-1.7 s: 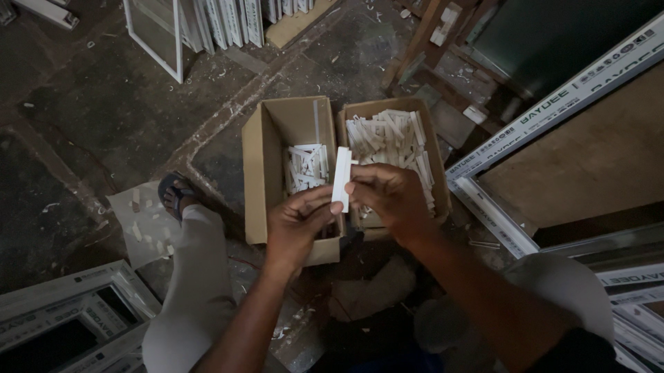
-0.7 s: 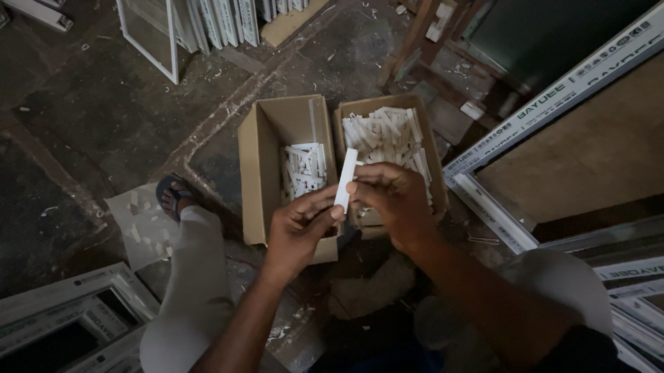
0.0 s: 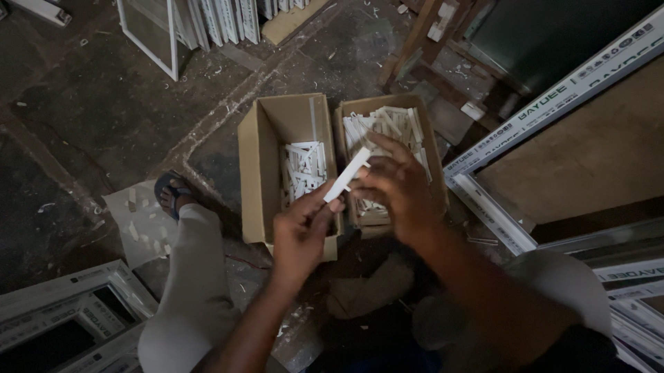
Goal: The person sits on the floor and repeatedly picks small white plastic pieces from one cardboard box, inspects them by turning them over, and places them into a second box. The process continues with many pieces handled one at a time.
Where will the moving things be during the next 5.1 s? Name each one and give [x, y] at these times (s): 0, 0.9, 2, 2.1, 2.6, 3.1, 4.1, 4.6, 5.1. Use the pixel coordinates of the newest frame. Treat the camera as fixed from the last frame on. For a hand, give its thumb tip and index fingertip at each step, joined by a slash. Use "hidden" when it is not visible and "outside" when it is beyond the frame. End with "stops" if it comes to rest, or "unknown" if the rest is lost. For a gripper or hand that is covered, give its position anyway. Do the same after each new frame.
white plastic clip piece: [348, 174] [339, 172] [333, 176] [333, 176] [333, 173] [336, 172] [330, 181] [337, 191] hidden
left hand: [337, 205]/[333, 180] [316, 194]/[317, 180] [307, 192]/[300, 171] [307, 192]/[300, 175] [302, 194]/[287, 170] [312, 196]/[304, 170] [305, 191]/[303, 175] [319, 206]/[318, 197] [302, 209]/[287, 207]
right hand: [365, 171]/[370, 143] [371, 160]/[361, 152] [367, 169]/[360, 158] [365, 171]/[362, 161] [366, 171]/[364, 152] [375, 162]/[371, 159] [360, 178]/[357, 172] [358, 183]/[354, 172] [386, 156]/[384, 143]

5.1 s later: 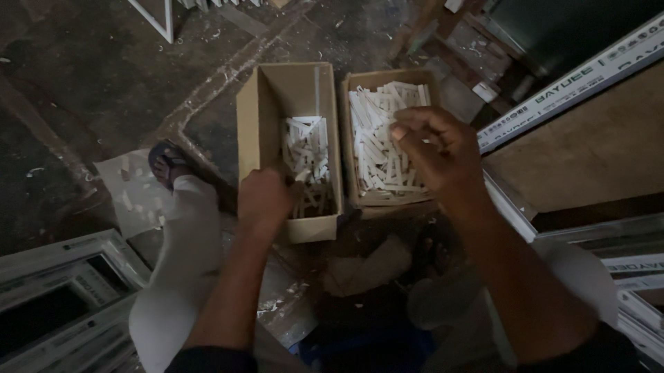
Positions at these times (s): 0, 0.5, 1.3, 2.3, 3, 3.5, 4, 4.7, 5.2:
grooved white plastic piece: hidden hidden hidden [408, 140] hidden hidden hidden [341, 152] [327, 148]
flat white plastic piece with peg: hidden hidden hidden hidden hidden hidden [432, 129] [393, 143] [369, 155]
left hand: [302, 185]/[287, 183] [293, 158]/[282, 155] [303, 159]/[293, 152] [334, 177]/[337, 158] [345, 171]/[342, 144] [336, 177]/[330, 150] [341, 175]/[340, 155] [348, 171]/[342, 160] [331, 173]/[329, 156]
right hand: [397, 133]/[396, 118] [385, 161]/[390, 157] [408, 183]/[411, 168] [409, 155]/[410, 137] [409, 173]/[416, 157] [415, 184]/[431, 179] [417, 137]/[430, 130] [395, 125]/[378, 133] [377, 139]/[345, 145]

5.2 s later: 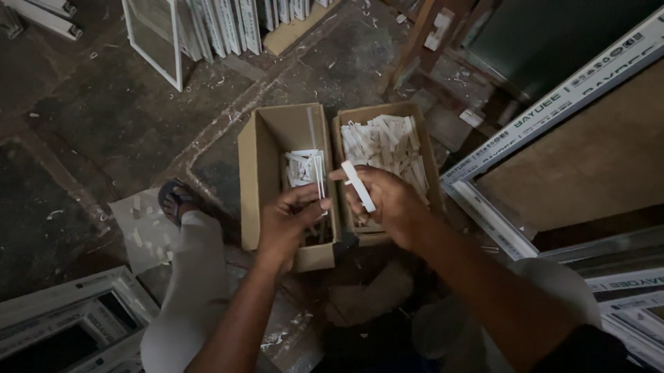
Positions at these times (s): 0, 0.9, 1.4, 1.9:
grooved white plastic piece: [321, 181] [324, 182] [330, 183] [337, 186]
flat white plastic piece with peg: [358, 186] [346, 187] stops
left hand: [325, 204]/[323, 188] [330, 208]/[326, 191] [336, 210]/[330, 192] [341, 215]/[335, 194]
right hand: [364, 172]/[335, 179] [348, 188]/[343, 178] stops

